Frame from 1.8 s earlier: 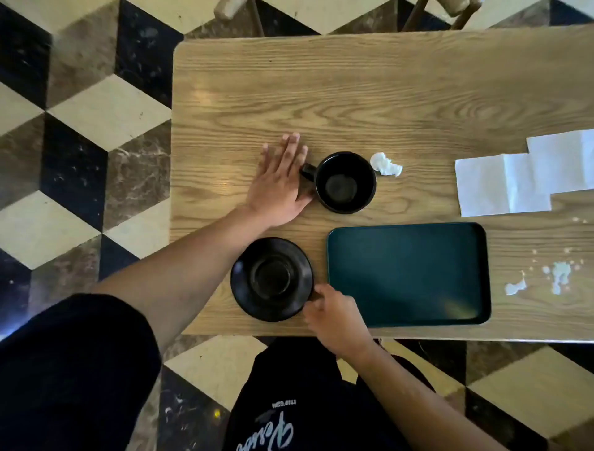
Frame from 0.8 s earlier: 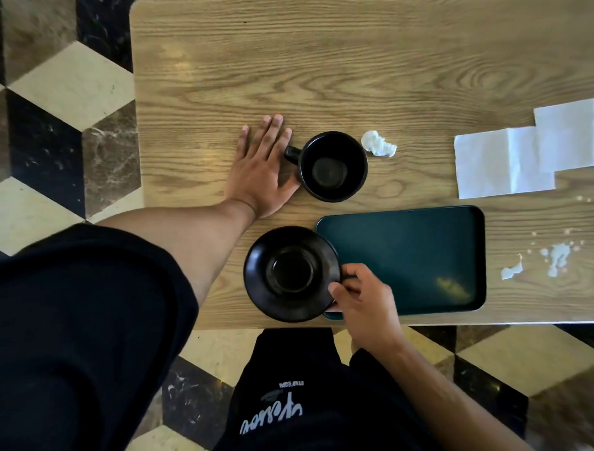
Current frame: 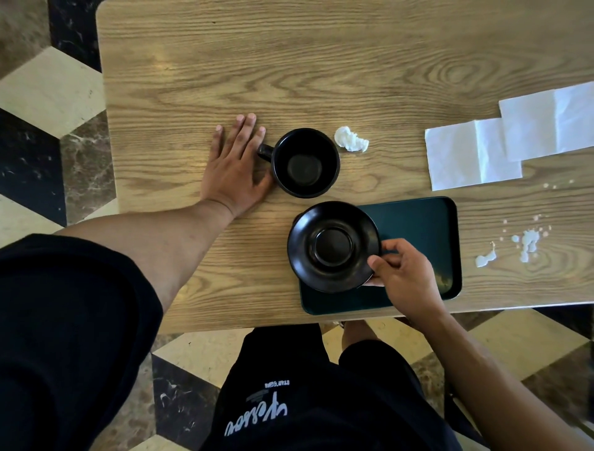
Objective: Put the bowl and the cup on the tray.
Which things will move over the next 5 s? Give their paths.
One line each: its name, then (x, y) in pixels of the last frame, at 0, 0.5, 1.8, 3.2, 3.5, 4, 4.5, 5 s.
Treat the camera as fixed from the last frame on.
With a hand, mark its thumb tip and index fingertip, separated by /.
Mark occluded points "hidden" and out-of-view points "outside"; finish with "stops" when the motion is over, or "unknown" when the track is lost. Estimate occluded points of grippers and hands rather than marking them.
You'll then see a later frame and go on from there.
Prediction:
black saucer-like bowl: (333, 246) (336, 250) (336, 274) stops
black cup: (305, 163) (305, 163) (305, 163) (305, 163) (305, 163) (305, 163) (307, 163) (395, 200)
right hand: (373, 260)/(372, 253) (375, 260)/(377, 257) (373, 284)/(376, 278) (374, 288)/(376, 284) (381, 283)/(380, 281) (350, 179)/(344, 162) (337, 179)/(331, 146) (419, 223)/(409, 191)

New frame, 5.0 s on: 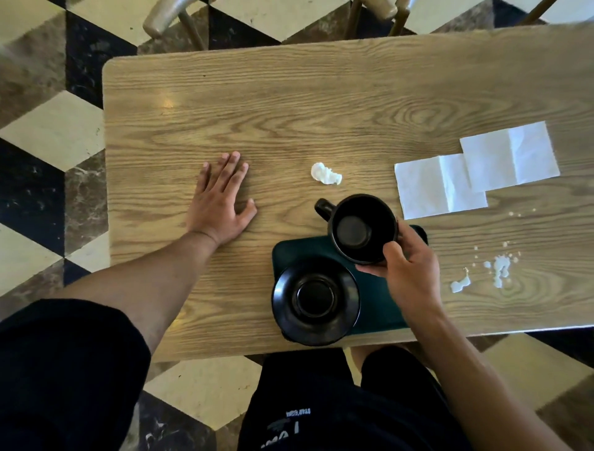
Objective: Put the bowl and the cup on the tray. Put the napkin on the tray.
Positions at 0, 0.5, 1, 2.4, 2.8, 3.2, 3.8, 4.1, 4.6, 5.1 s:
black cup: (363, 229) (375, 253) (374, 254) (387, 260) stops
white paper napkin: (440, 186) (440, 186) (440, 186) (440, 186) (439, 189) (463, 253) (395, 295) (393, 288) (399, 295) (399, 305)
left hand: (250, 199)/(240, 161) (250, 198)/(239, 162) (259, 197)/(239, 162) (265, 202)/(249, 172) stops
right hand: (388, 250)/(377, 220) (398, 270)/(387, 238) (398, 264)/(390, 233) (442, 201)/(456, 197) (454, 208)/(452, 206) (498, 253)/(497, 248) (418, 280)/(412, 265) (424, 289)/(423, 264) (427, 311)/(426, 286) (414, 321)/(425, 294)

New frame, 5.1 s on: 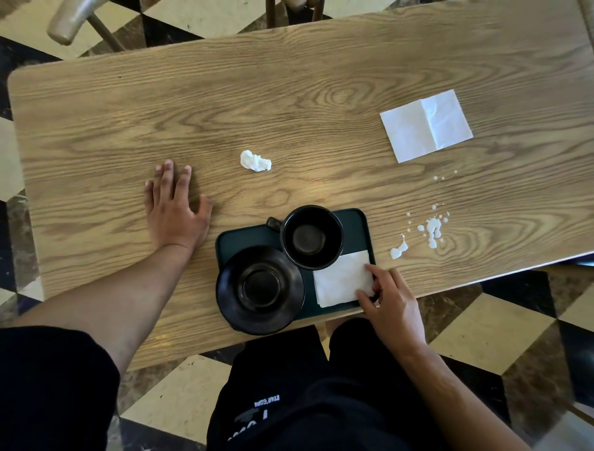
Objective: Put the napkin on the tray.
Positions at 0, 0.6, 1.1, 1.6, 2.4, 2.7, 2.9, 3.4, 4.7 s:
white paper napkin: (426, 126) (426, 126) (426, 126) (430, 126) (423, 121) (419, 157) (405, 207) (374, 283) (344, 282)
right hand: (359, 292)/(366, 264) (363, 284)/(362, 259) (429, 142)/(437, 133) (432, 145)/(427, 151) (444, 140)/(444, 136) (432, 156)/(445, 139) (409, 202)/(413, 191) (393, 276)/(390, 267) (369, 268)/(368, 259)

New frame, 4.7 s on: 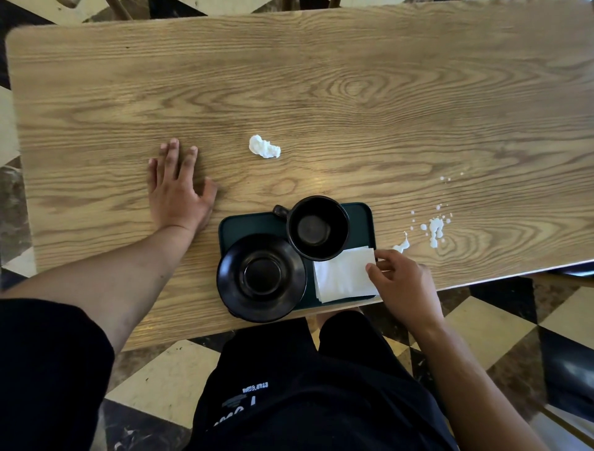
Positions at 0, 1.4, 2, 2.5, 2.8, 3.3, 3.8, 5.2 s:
crumpled white tissue: (264, 147) (264, 147) (280, 134) (366, 214) (358, 236) stops
left hand: (206, 178)/(188, 149) (205, 179)/(188, 150) (205, 179)/(187, 149) (204, 178)/(185, 150) (205, 178)/(185, 150) (205, 179)/(187, 150) (205, 178)/(187, 150) (274, 160)/(266, 133)
right hand: (372, 262)/(372, 254) (320, 154)/(322, 151) (289, 141)/(285, 130) (373, 225)/(373, 217) (363, 243)/(360, 236) (371, 245)/(362, 232) (380, 243)/(373, 227) (374, 262)/(373, 261)

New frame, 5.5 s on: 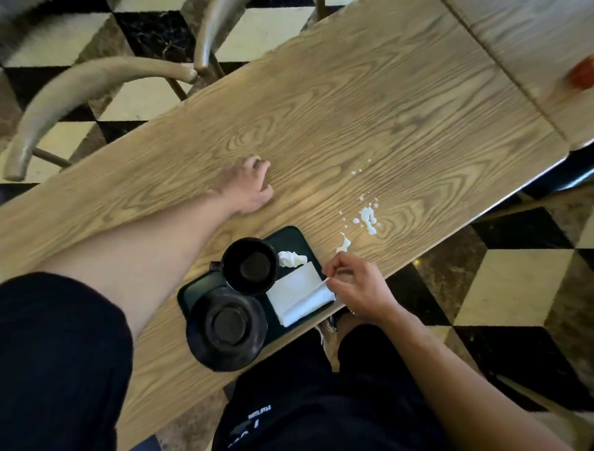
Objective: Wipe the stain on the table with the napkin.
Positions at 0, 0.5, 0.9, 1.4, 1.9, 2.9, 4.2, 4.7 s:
white paper napkin: (311, 299) (392, 189) (410, 163) (403, 148) (344, 183) (353, 214) (375, 219) (331, 241)
left hand: (275, 185)/(268, 160) (309, 173)/(298, 143) (305, 170)/(298, 142) stops
right hand: (336, 281)/(333, 278) (420, 182)/(425, 176) (449, 164)/(456, 160) (405, 149)/(404, 144) (352, 180)/(343, 179) (363, 215)/(354, 207) (384, 218)/(381, 210) (348, 240)/(329, 246)

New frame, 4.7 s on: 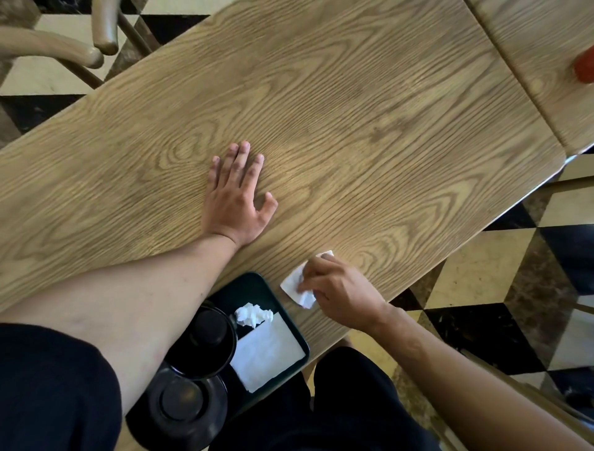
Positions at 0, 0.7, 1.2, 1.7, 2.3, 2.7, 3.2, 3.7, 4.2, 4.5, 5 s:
white paper napkin: (302, 282) (312, 286) (364, 250) (348, 298) (342, 274) (413, 198) (355, 218) (323, 275) (309, 307) (409, 212) (354, 256)
right hand: (322, 284)/(300, 290) (320, 299)/(318, 299) (359, 254)/(363, 238) (356, 296)/(355, 286) (340, 278)/(343, 280) (405, 202)/(412, 193) (366, 221)/(360, 225) (342, 266)/(340, 269) (313, 312)/(314, 316) (404, 225)/(404, 225) (362, 265)/(358, 264)

